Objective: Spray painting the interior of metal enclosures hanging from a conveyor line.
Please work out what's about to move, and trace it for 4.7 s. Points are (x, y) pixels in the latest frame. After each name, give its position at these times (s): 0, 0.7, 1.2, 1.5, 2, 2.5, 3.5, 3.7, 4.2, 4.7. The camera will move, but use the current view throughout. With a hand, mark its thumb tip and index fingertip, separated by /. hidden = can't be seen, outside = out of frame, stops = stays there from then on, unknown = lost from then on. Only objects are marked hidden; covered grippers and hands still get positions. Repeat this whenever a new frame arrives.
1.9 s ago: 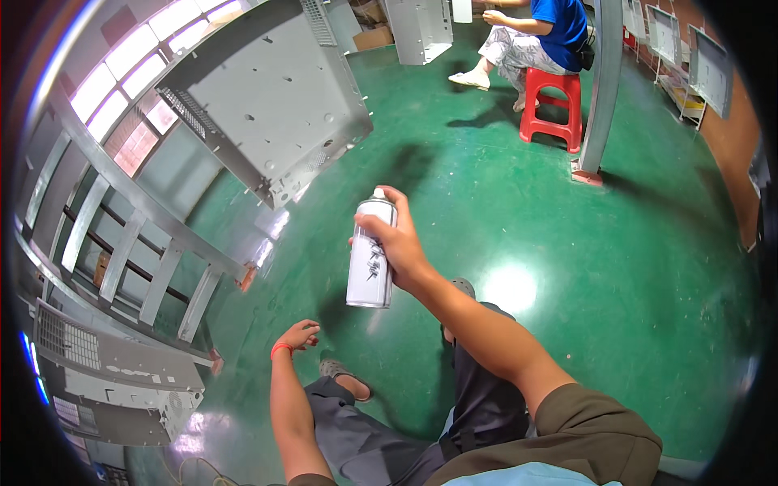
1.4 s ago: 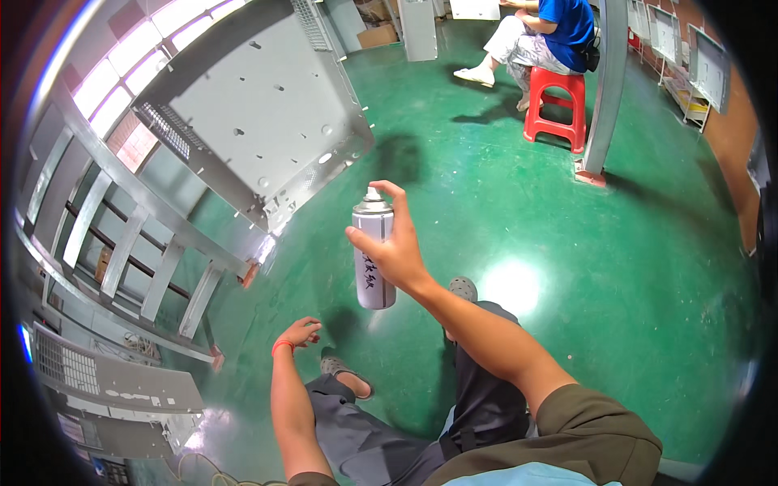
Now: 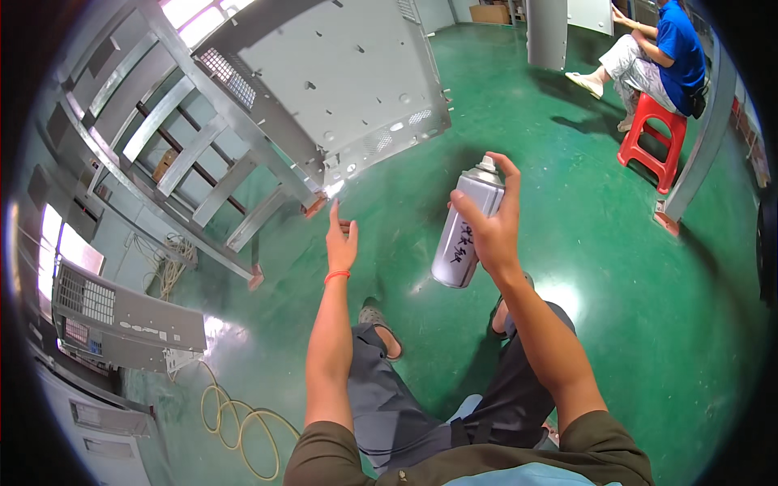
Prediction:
white spray paint can: (467, 226) (496, 194) (473, 174) (415, 39) outside (391, 22) (225, 99) (305, 128) (572, 120) (586, 134)
gray vented metal enclosure: (328, 79) (352, 57) (333, 26) (308, 35) (290, 53) (304, 27) outside outside outside outside
left hand: (354, 223)/(336, 200) (365, 201)/(338, 177) (386, 212)/(351, 184) (405, 221)/(367, 189) (394, 228)/(352, 198) (371, 236)/(327, 210) (378, 238)/(332, 209) (367, 241)/(325, 217) (441, 267)/(434, 257) (455, 245)/(448, 240)
right hand: (454, 200)/(489, 156) (476, 176)/(500, 134) (452, 152)/(477, 111) (396, 45)/outside (374, 10)/outside (374, 40)/outside (216, 136)/(192, 69) (312, 169)/(278, 77) (589, 101)/(582, 101) (591, 100)/(588, 99)

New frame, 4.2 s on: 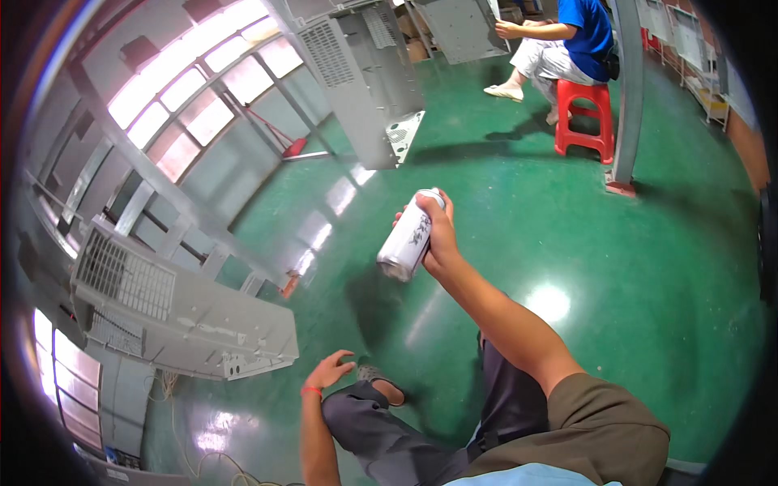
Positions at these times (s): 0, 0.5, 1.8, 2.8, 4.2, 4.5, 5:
white spray paint can: (410, 236) (419, 253) (418, 252) (423, 245) (422, 245) (421, 242) (340, 165)
gray vented metal enclosure: (362, 85) (362, 85) (362, 85) (362, 85) (254, 158) stops
left hand: (353, 367)/(350, 358) (367, 343)/(364, 337) (377, 337)/(375, 333) (372, 294)/(366, 285) (298, 266)/(321, 269) (310, 268)/(334, 272) (321, 257)/(345, 259)
right hand: (421, 211)/(429, 200) (412, 220)/(430, 200) (404, 220)/(420, 196) (406, 215)/(421, 189) (406, 216)/(420, 189) (403, 216)/(417, 184) (316, 166)/(316, 116)

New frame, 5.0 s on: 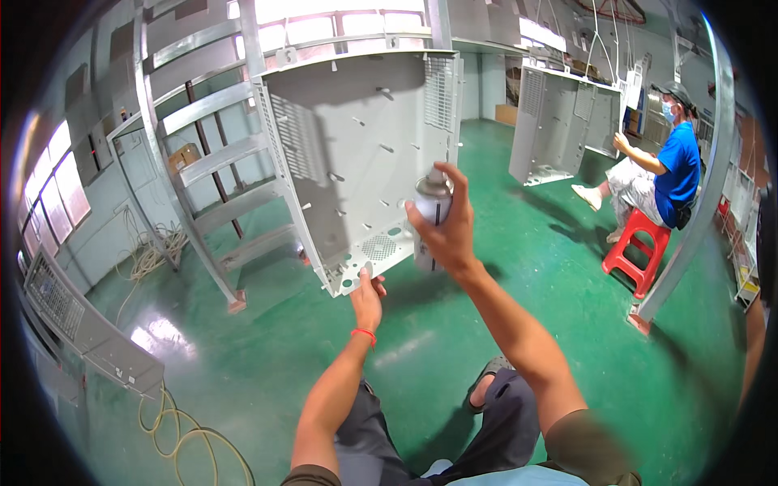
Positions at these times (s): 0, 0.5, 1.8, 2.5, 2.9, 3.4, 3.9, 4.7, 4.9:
white spray paint can: (430, 219) (447, 139) (299, 191) (501, 247) (541, 257) (568, 243) (571, 243) stops
gray vented metal enclosure: (359, 164) (356, 164) (371, 140) (373, 175) stops
left hand: (357, 268)/(376, 281) (355, 267)/(376, 273) (342, 266)/(350, 264) (359, 295)/(368, 291) (418, 321)/(407, 313) (448, 323)/(441, 319) (444, 320)/(436, 319) (447, 308)/(447, 310) (449, 303)/(448, 307)
right hand: (410, 206)/(435, 166) (428, 136)/(446, 104) (268, 200)/(281, 135) (475, 259)/(493, 203) (548, 228)/(548, 224) (584, 215)/(582, 218) (589, 217)/(587, 220) stops

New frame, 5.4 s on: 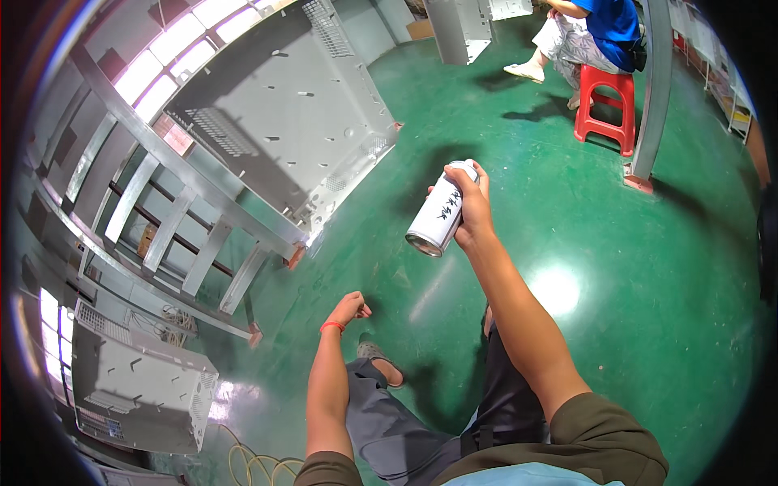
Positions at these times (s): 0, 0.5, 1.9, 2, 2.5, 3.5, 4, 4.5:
white spray paint can: (441, 209) (447, 198) (471, 166) (471, 164) (374, 94) (328, 35) (218, 147) (207, 128)
gray vented metal enclosure: (286, 115) (286, 115) (293, 97) (289, 100) (273, 101) (261, 87) (291, 47) (290, 41)
left hand: (361, 301)/(363, 305) (368, 293)/(368, 296) (334, 212)/(352, 219) (337, 207)/(354, 212) (352, 200)/(373, 203) (352, 210)/(366, 218) (347, 208)/(356, 201) (349, 206)/(360, 201)
right hand: (448, 167)/(467, 160) (454, 156)/(472, 151) (471, 127)/(482, 124) (468, 126)/(480, 120) (353, 98)/(358, 54) (317, 53)/(307, 10) (221, 179)/(189, 125) (206, 159)/(182, 110)

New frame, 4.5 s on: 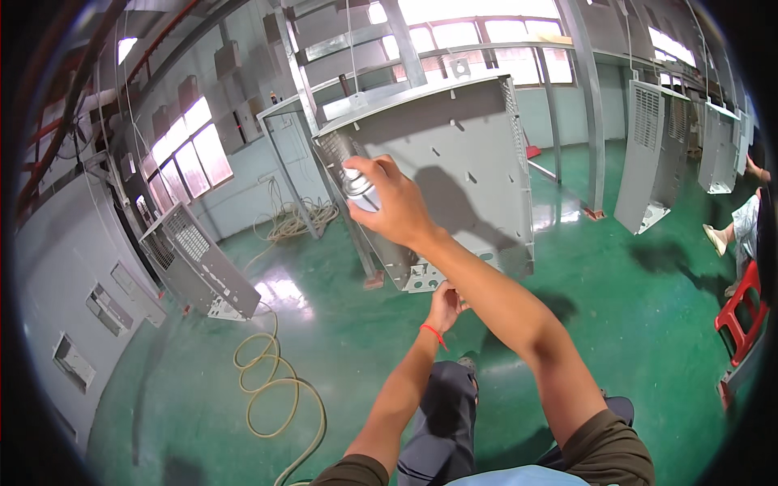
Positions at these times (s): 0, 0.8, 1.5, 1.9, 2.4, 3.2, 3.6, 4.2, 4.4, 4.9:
white spray paint can: (361, 191) (608, 290) (634, 285) (634, 286) (634, 285) (633, 286) (645, 285) (635, 286) (634, 275) (620, 150)
gray vented metal enclosure: (432, 180) (321, 255) stops
gray vented metal enclosure: (652, 158) (652, 158) (652, 158) (652, 158) (652, 158) (652, 158) (652, 158) (567, 160) (566, 162) (558, 168)
left hand: (450, 280)/(461, 281) (505, 310)/(498, 306) (529, 321)/(521, 321) (533, 319)/(527, 319) (534, 320)/(527, 321) (536, 320)/(529, 320) (536, 320)/(529, 321) (577, 237)/(580, 251) (573, 234)/(581, 247) (568, 247)/(577, 263)
right hand: (352, 209)/(348, 169) (622, 258)/(627, 259) (649, 258)/(653, 256) (649, 258)/(654, 255) (648, 258)/(653, 256) (648, 259)/(653, 256) (663, 258)/(662, 258) (652, 257)/(652, 254) (641, 248)/(654, 236) (613, 154)/(621, 128)

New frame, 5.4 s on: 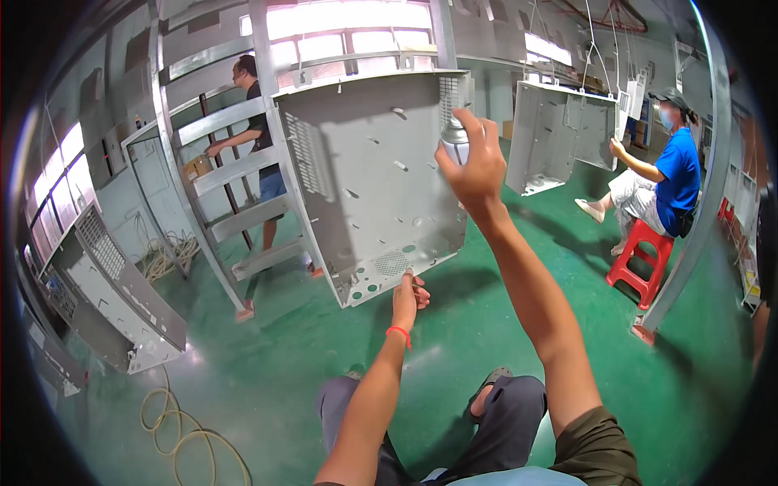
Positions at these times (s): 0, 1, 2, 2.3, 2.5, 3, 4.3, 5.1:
white spray paint can: (457, 143) (316, 204) (502, 262) (519, 275) (533, 274) (546, 263) (532, 273) (554, 263)
left hand: (406, 271)/(421, 285) (389, 277)/(412, 285) (386, 273)/(397, 284) (422, 320)/(412, 326) (433, 323)/(425, 329) (443, 320)/(434, 327) (463, 322)/(456, 326) (470, 317)/(463, 324)
right hand: (441, 148)/(451, 115) (289, 198)/(303, 145) (493, 248)/(506, 221) (534, 246)/(534, 246) (545, 245)/(540, 244) (561, 237)/(555, 240) (542, 250)/(540, 252) (562, 242)/(557, 245)

